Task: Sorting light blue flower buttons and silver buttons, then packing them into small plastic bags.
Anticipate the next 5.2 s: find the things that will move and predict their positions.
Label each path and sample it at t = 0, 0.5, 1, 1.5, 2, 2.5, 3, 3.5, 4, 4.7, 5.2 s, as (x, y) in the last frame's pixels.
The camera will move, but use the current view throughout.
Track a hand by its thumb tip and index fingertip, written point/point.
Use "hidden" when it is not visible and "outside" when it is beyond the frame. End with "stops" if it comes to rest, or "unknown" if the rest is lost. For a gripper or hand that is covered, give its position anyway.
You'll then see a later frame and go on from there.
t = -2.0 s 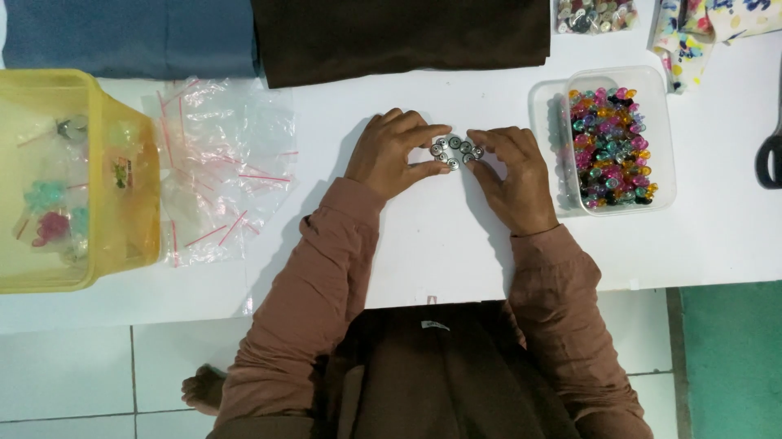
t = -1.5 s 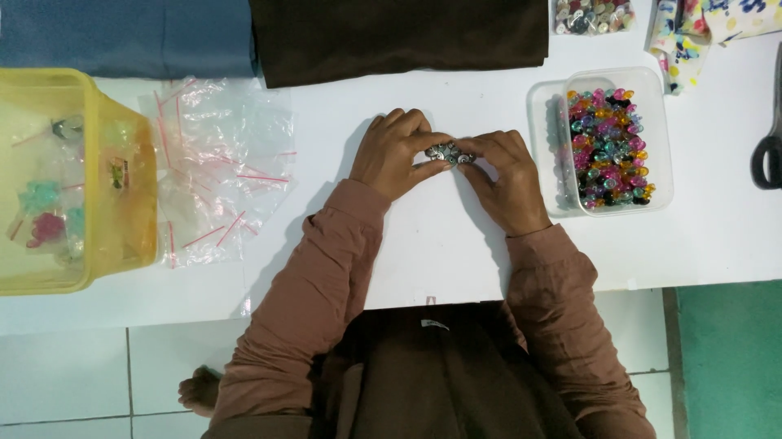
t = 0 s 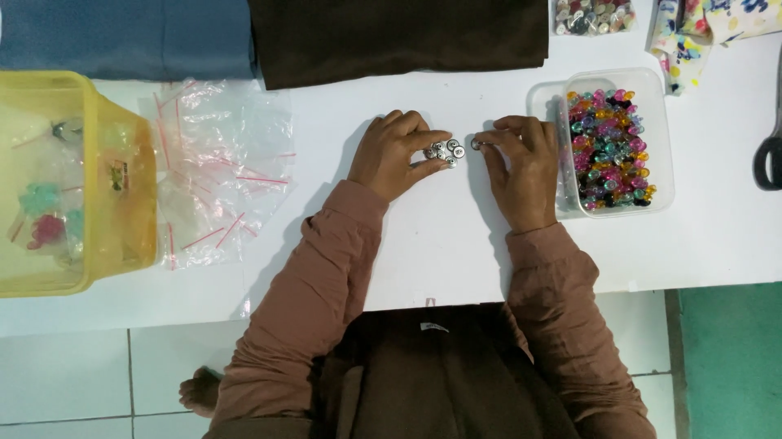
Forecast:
small clear zip bag: hidden hidden hidden hidden hidden hidden hidden hidden hidden (226, 183) (333, 170)
left hand: (445, 162)/(449, 139) (443, 161)/(450, 134) (442, 164)/(451, 127) (442, 166)/(454, 125) (440, 170)/(454, 113) (431, 158)/(451, 111) (433, 154)/(450, 115) (434, 154)/(449, 118) (259, 144)/(250, 106) (192, 156)/(205, 140) (315, 177)/(306, 135)
right hand: (489, 139)/(481, 136) (471, 150)/(467, 147) (471, 152)/(460, 144) (466, 150)/(460, 148) (464, 154)/(447, 145) (474, 151)/(456, 147) (487, 150)/(478, 127) (472, 150)/(465, 130) (378, 167)/(359, 151) (229, 174)/(222, 173) (354, 149)/(346, 143)

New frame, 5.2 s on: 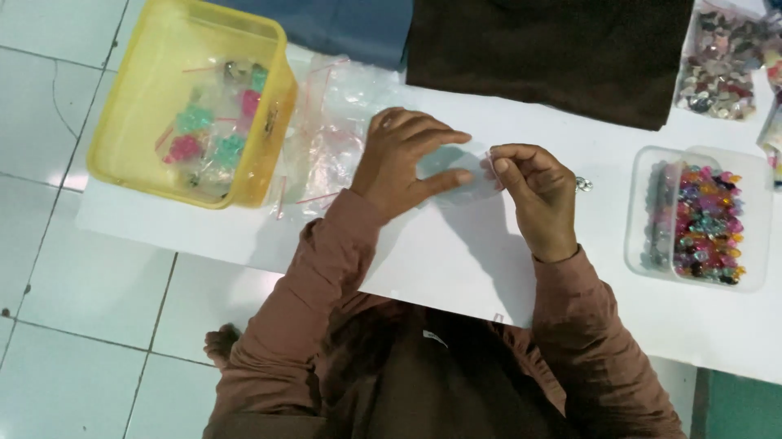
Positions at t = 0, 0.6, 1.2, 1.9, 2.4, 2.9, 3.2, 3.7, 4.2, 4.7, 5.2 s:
silver buttons: (583, 184) (583, 184) (583, 184) (583, 184) (583, 184) (583, 184) (561, 179) (564, 179) (596, 187) (581, 188) (570, 188)
small clear zip bag: (470, 174) (577, 181) (546, 188) (544, 187) (537, 184) (530, 165) (532, 166) (532, 168) (525, 166) (529, 159) (530, 161)
left hand: (469, 175)/(467, 137) (570, 179)/(564, 177) (545, 187)/(576, 162) (547, 172)/(558, 172) (550, 181)/(546, 173) (567, 175)/(551, 166) (564, 176)/(550, 168) (565, 178)/(550, 168) (552, 173)/(530, 173) (563, 166)/(552, 161) (563, 170)/(552, 165)
right hand: (498, 161)/(492, 154) (587, 190)/(602, 182) (556, 199)/(561, 203) (540, 197)/(536, 192) (569, 202)/(561, 192) (568, 192)/(561, 179) (574, 183)/(571, 179) (589, 181)/(584, 176) (557, 161)/(549, 154) (546, 189)/(536, 176) (565, 173)/(559, 171)

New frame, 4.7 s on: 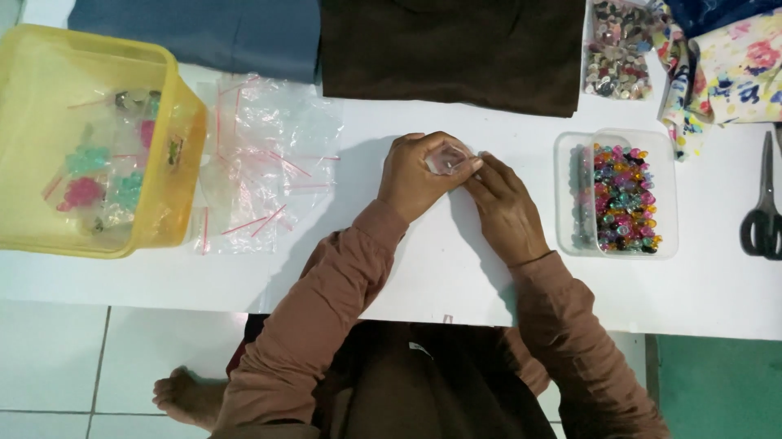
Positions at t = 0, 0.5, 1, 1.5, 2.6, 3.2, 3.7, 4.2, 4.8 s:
silver buttons: (497, 182) (492, 182) (505, 181) (505, 181) (484, 164) (490, 170) (502, 180) stops
left hand: (478, 163)/(467, 159) (480, 167)/(469, 163) (483, 166)/(467, 164) (474, 168)/(455, 173) (481, 169)/(473, 164) (476, 172)/(466, 170) (475, 152)/(467, 152) (478, 162)/(472, 159) (482, 165)/(472, 162)
right hand: (473, 184)/(461, 173) (490, 166)/(484, 165) (492, 152)/(491, 143) (466, 151)/(449, 155) (495, 167)/(489, 167) (470, 155)/(469, 140) (494, 174)/(483, 157) (496, 173)/(484, 173) (514, 161)/(502, 155)

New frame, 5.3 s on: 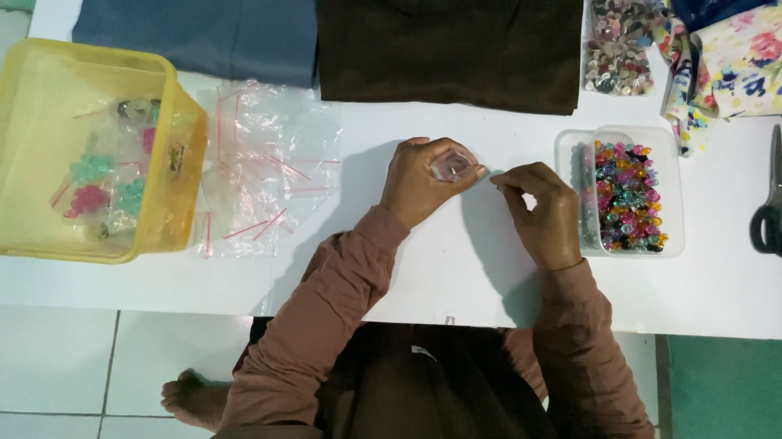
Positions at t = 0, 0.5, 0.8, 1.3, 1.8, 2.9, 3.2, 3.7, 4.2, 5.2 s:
silver buttons: (469, 180) (452, 183) (442, 185) (462, 181) (484, 172) (480, 163) (483, 159) (486, 149) (477, 130) (493, 148)
small clear zip bag: (452, 166) (452, 165) (445, 174) (442, 171) (467, 165) (465, 161) (460, 145) (461, 134) (450, 126) (476, 159)
left hand: (483, 172)/(473, 166) (480, 171)/(463, 172) (446, 139)/(478, 136) (456, 146)/(486, 128) (472, 149)/(469, 149) (462, 143)/(463, 144) (443, 125)/(446, 118) (431, 124)/(433, 124) (465, 143)/(460, 137) (474, 167)/(473, 154)
right hand: (503, 184)/(495, 181) (483, 148)/(480, 139) (486, 143)/(474, 132) (450, 182)/(455, 174) (486, 149)/(484, 145) (471, 160)/(475, 140) (456, 175)/(465, 152) (476, 164)/(484, 142) (476, 157)/(471, 146) (502, 146)/(512, 123)

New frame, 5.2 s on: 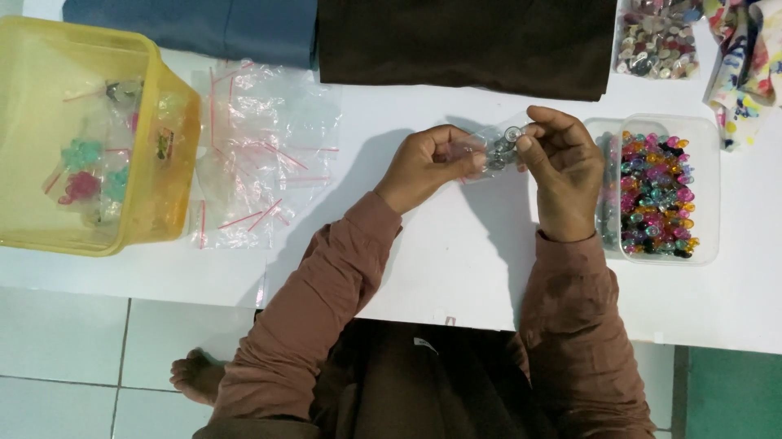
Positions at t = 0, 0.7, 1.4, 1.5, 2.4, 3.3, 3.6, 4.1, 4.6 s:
silver buttons: (502, 149) (480, 149) (486, 145) (487, 145) (477, 158) (470, 166) (471, 164) (470, 163) (465, 181)
small clear zip bag: (489, 151) (470, 153) (479, 148) (486, 141) (476, 152) (472, 158) (472, 156) (473, 156) (473, 163)
left hand: (485, 161)/(485, 146) (495, 167)/(490, 158) (488, 167)/(488, 139) (486, 162)/(480, 125) (479, 162)/(473, 104) (473, 146)/(474, 112) (469, 142)/(472, 113) (467, 142)/(473, 119) (468, 147)/(473, 123)
right hand: (519, 137)/(532, 111) (504, 146)/(505, 130) (496, 157)/(502, 134) (498, 155)/(506, 139) (494, 151)/(492, 141) (494, 149)/(489, 148) (497, 148)/(494, 145) (490, 152)/(487, 143) (485, 157)/(484, 148)

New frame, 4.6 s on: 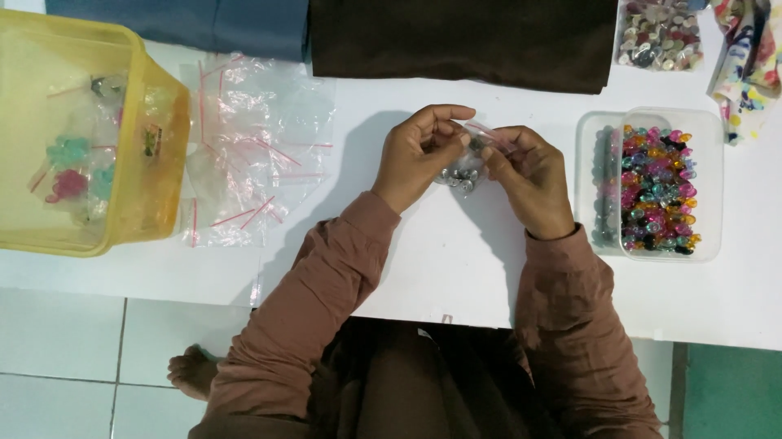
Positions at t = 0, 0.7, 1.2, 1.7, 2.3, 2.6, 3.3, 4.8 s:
silver buttons: (462, 176) (463, 177) (460, 175) (453, 174) (484, 163) (474, 147) (481, 140) (477, 136)
small clear zip bag: (470, 157) (466, 158) (465, 159) (462, 157) (496, 140) (489, 140) (492, 113) (494, 122)
left hand: (464, 141)/(470, 116) (475, 144)/(474, 111) (473, 143)/(476, 113) (469, 130)/(467, 103) (480, 172)/(484, 129) (473, 155)/(477, 107) (476, 155)/(471, 112) (475, 149)/(474, 103)
right hand: (483, 151)/(481, 141) (473, 147)/(470, 147) (478, 144)/(478, 138) (487, 141)/(484, 142) (521, 123)/(511, 125) (477, 149)/(483, 130) (480, 149)/(487, 131) (486, 150)/(490, 123)

